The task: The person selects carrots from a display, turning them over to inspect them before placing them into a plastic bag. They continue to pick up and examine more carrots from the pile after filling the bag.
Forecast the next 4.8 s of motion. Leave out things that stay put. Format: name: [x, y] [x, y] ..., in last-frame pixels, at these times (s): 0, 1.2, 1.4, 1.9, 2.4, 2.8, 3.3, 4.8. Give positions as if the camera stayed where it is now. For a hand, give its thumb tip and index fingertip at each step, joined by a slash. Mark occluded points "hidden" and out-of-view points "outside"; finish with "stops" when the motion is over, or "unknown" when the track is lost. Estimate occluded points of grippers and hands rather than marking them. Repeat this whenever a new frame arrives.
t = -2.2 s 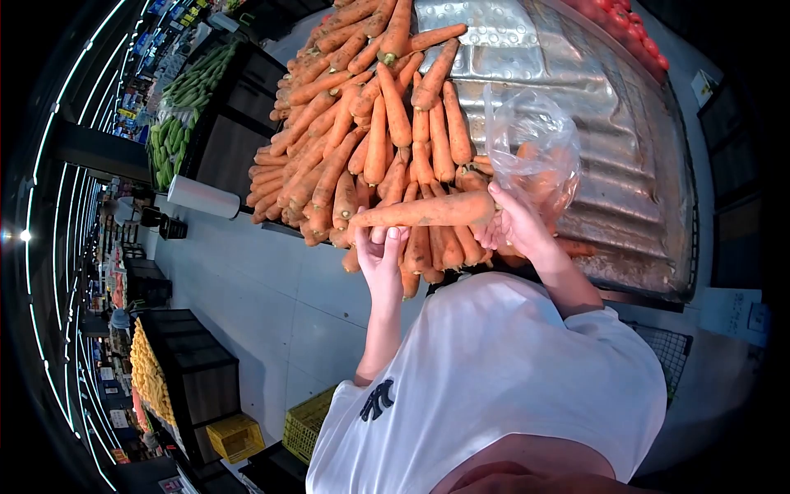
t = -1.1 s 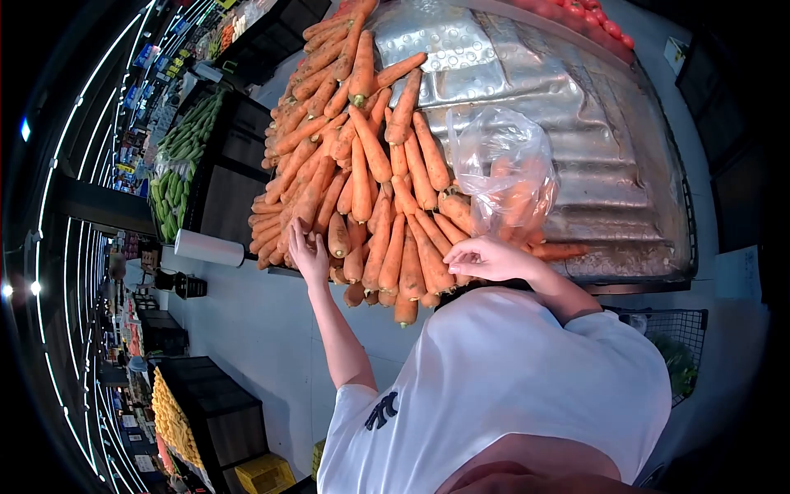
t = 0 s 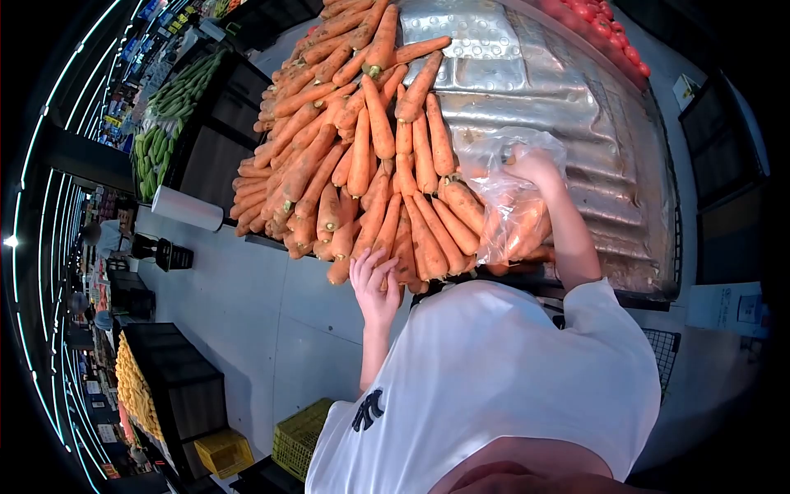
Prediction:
smooth orange carrot: hidden [577, 140] [572, 146] [492, 194] [431, 235] [421, 244] [398, 221] [372, 204]
clear plastic bag: [512, 195] [563, 241] [563, 241] [563, 241] [563, 241] [563, 241] [563, 241] [551, 255]
left hand: [390, 271]/[394, 261] [402, 267]/[409, 257] [403, 269]/[411, 259] [437, 255]/[406, 215] [417, 254]/[401, 230] [424, 253]/[404, 234] [417, 251]/[392, 223] [407, 256]/[408, 249]
right hand: [503, 169]/[515, 154] [589, 129]/[604, 109] [590, 135]/[604, 116] [535, 176]/[546, 147] [478, 238]/[470, 201] [475, 226]/[474, 255] [446, 266]/[435, 259] [565, 278]/[566, 275]

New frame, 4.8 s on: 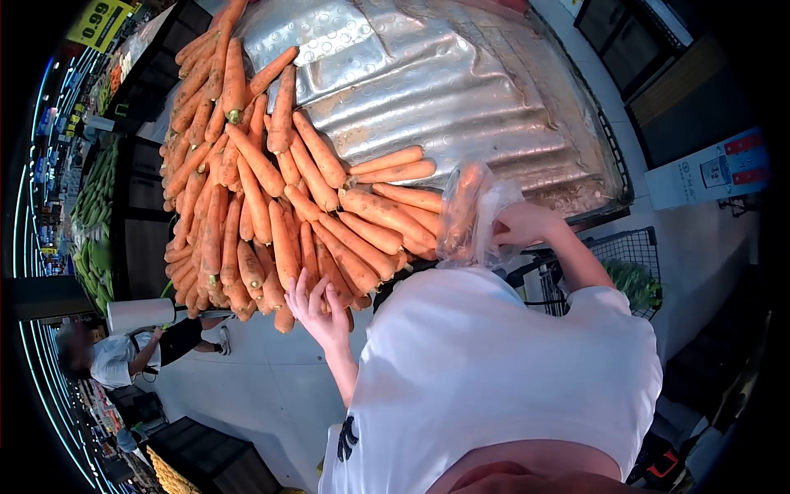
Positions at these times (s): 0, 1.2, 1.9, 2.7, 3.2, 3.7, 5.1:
clear plastic bag: [478, 219] [482, 211] [479, 214] [485, 212] [494, 212] [497, 207] [480, 208]
left hand: [329, 286]/[327, 279] [334, 280]/[332, 273] [331, 281]/[329, 273] [327, 274]/[326, 266] [327, 282]/[325, 273] [331, 285]/[329, 275] [305, 282]/[282, 270]
right hand: [501, 237]/[502, 232] [473, 182]/[479, 173] [468, 183]/[474, 175] [477, 183]/[474, 172] [518, 224]/[515, 219] [547, 176]/[546, 175] [375, 224]/[367, 220]

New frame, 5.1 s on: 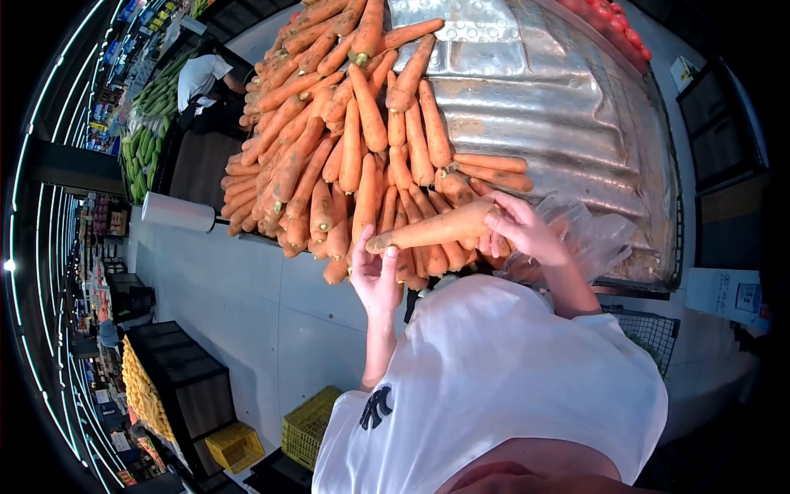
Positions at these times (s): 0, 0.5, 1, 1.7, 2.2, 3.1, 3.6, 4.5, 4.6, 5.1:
carrot with a dusty tip: [434, 228] [404, 237] [314, 184] [339, 187] stops
clear plastic bag: [574, 245] [574, 245] [574, 245] [560, 246] [564, 247] [562, 247] [567, 249] [611, 230] [603, 229] [615, 257]
left hand: [392, 246]/[370, 225] [421, 246]/[406, 226] [346, 212]/[312, 195] [380, 237]/[365, 216] [383, 241]/[367, 216] [386, 243]/[367, 217] [387, 244]/[367, 217] [389, 243]/[373, 214] [390, 243]/[374, 215] [384, 242]/[372, 224]
right hand: [484, 218]/[475, 212] [449, 252]/[438, 236] [497, 224]/[489, 217] [597, 260]/[600, 251] [612, 213]/[617, 209] [570, 245]/[573, 225] [569, 247]/[574, 224] [606, 224]/[608, 204] [598, 222]/[601, 206] [617, 247]/[617, 238]

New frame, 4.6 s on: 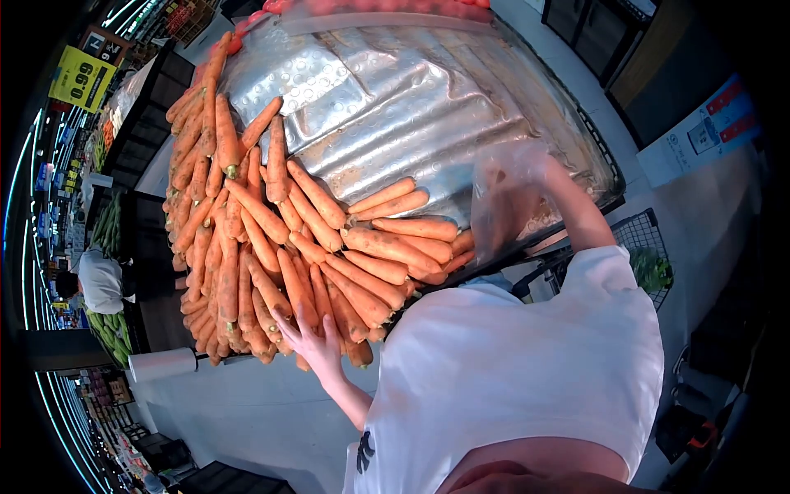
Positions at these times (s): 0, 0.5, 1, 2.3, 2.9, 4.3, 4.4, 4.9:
thick dirt-speckled carrot: hidden hidden hidden [380, 320] [405, 352] [429, 346] [428, 347] [419, 342]
clear plastic bag: [506, 194] [536, 209] stops
left hand: [326, 316]/[299, 301] [320, 319]/[303, 309] [324, 328]/[311, 318] [372, 353]/[354, 325] [402, 386]/[384, 367] [406, 374]/[401, 345] [405, 372]/[400, 344] [392, 370]/[388, 339]
right hand: [500, 191]/[495, 174] [534, 198]/[532, 189] [568, 216]/[573, 217] [383, 331]/[376, 302] [420, 362]/[414, 337] [453, 379]/[459, 340] stops

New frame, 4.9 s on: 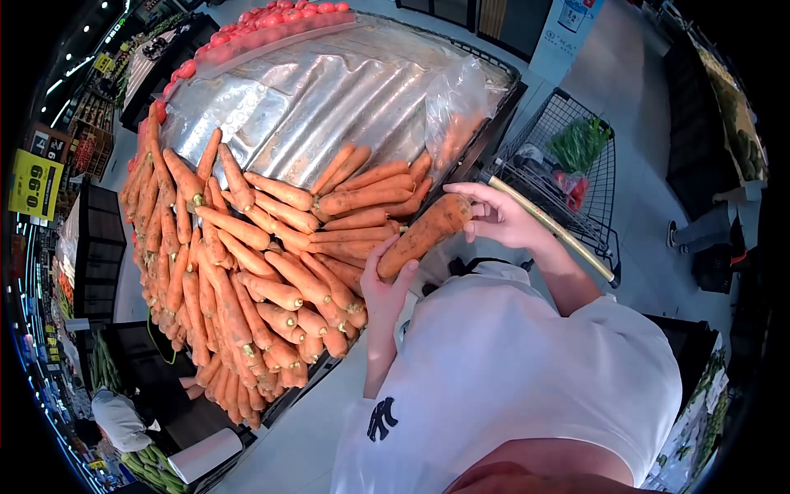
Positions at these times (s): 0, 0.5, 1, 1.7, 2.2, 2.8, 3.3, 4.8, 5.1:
thick dirt-speckled carrot: [425, 235] [433, 235] [410, 258] [319, 257] stops
clear plastic bag: [457, 114] [457, 114] [457, 114] [457, 114] [457, 109] [453, 131] [451, 130] [460, 115] [465, 115]
left hand: [416, 261]/[396, 239] [430, 261]/[410, 238] [407, 255]/[406, 246] [371, 257]/[342, 246] [416, 264]/[414, 256] [432, 276]/[431, 271] [432, 246]/[433, 242] [442, 211]/[441, 204] [434, 214]/[432, 209]
right hand: [468, 230]/[449, 189] [469, 205]/[465, 206] [446, 244]/[460, 259] [473, 240]/[474, 245] [479, 89]/[485, 79] [457, 128]/[454, 124] [457, 119]/[457, 114] [473, 131]/[462, 119] [494, 123]/[482, 111]

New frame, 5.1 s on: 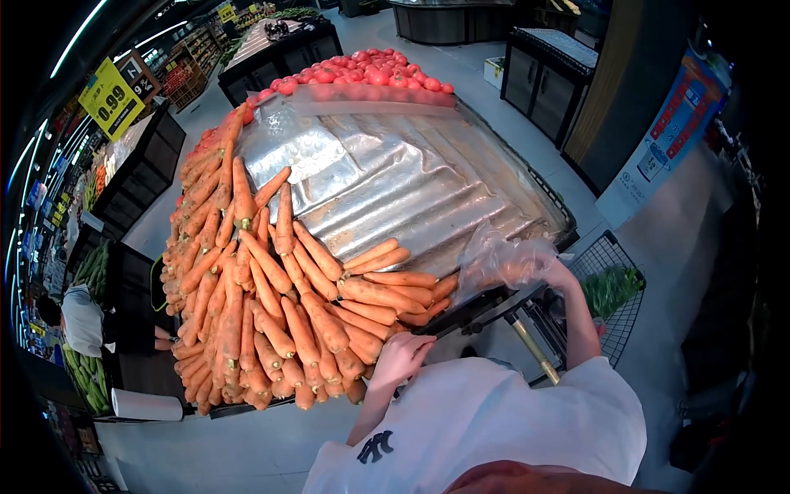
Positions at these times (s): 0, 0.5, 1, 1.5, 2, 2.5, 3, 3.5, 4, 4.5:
long orange carrot: [518, 268] [569, 239] [436, 299] [393, 317] [348, 309] [348, 301] stops
tapered orange carrot: hidden hidden hidden hidden hidden hidden hidden hidden [492, 269] [551, 255]
left hand: [430, 345]/[431, 340] [428, 340]/[430, 333] [410, 320]/[383, 290] [413, 326]/[408, 315] [379, 328]/[350, 305] [397, 331]/[378, 310] [395, 339]/[380, 318] [389, 338]/[378, 321] [466, 307]/[458, 264] [457, 287]/[458, 272]
right hand: [527, 275]/[522, 259] [577, 251]/[585, 232] [484, 302]/[481, 277] [435, 320]/[427, 319] [486, 291]/[481, 288] [535, 253]/[538, 251] [514, 256]/[519, 251] [513, 257]/[513, 245] [481, 280]/[481, 256] [564, 261]/[574, 241]

